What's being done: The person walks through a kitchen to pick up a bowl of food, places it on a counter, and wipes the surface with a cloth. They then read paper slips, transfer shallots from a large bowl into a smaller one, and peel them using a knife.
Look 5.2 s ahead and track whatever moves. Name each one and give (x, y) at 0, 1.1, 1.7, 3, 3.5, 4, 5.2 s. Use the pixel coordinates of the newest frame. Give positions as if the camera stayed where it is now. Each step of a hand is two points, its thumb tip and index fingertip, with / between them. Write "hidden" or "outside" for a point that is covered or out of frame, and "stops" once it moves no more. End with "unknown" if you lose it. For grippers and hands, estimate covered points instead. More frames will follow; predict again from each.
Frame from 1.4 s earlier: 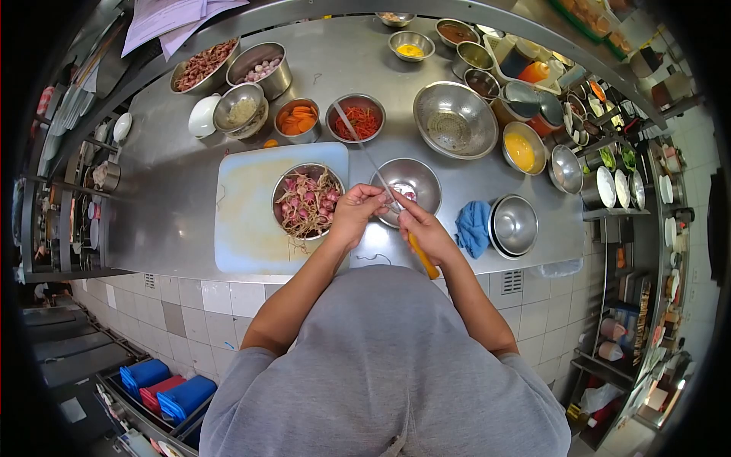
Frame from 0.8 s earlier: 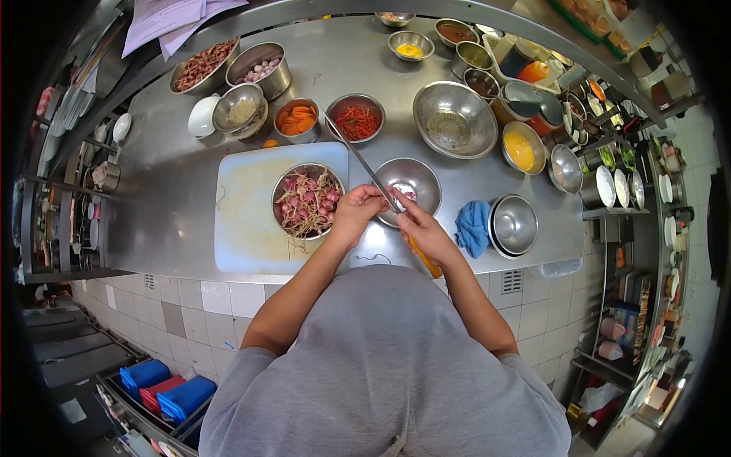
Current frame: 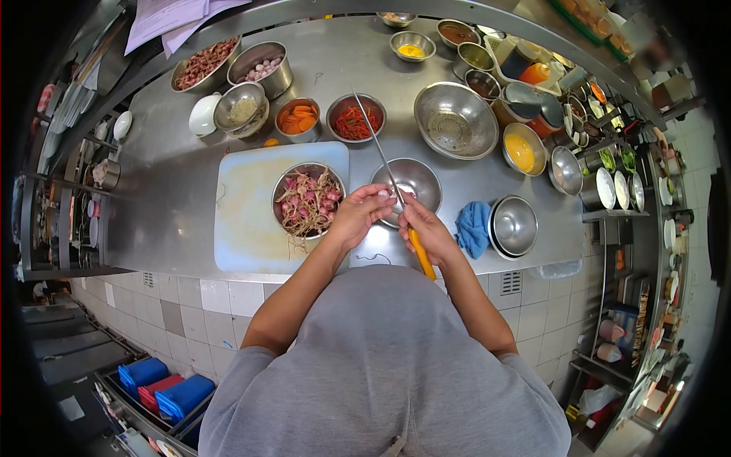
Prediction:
long knife with orange handle: (394, 184) (395, 187) (375, 192) (381, 189) (398, 185) (382, 187) (374, 186)
right hand: (406, 209)/(399, 194) (406, 210)/(400, 196) (392, 220)/(394, 194) (395, 221)/(396, 196) (406, 210)/(401, 192) (395, 218)/(393, 193) (393, 222)/(392, 191)

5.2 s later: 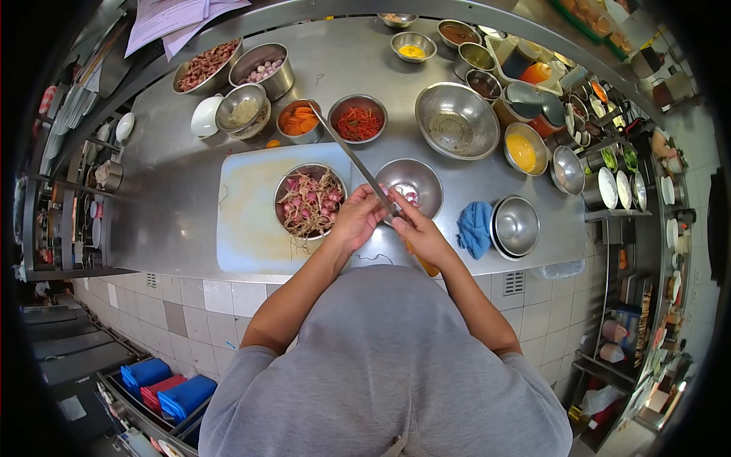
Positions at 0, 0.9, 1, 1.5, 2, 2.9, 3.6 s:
long knife with orange handle: (375, 186) (392, 186) (380, 186) (395, 185) (379, 192) (419, 180) (424, 193)
small pink shallot: (382, 201) (388, 196) (382, 200) (389, 196) (379, 200) (378, 192) (252, 77)
left hand: (377, 192)/(379, 188) (383, 197)/(386, 185) (385, 199)/(386, 181) (387, 205)/(374, 170) (389, 206)/(374, 168) (370, 193)/(376, 187) (244, 73)/(249, 69)
right hand: (394, 222)/(393, 192) (404, 217)/(402, 193) (399, 221)/(399, 194) (404, 217)/(403, 195) (397, 224)/(397, 195) (430, 203)/(419, 196) (432, 219)/(422, 208)

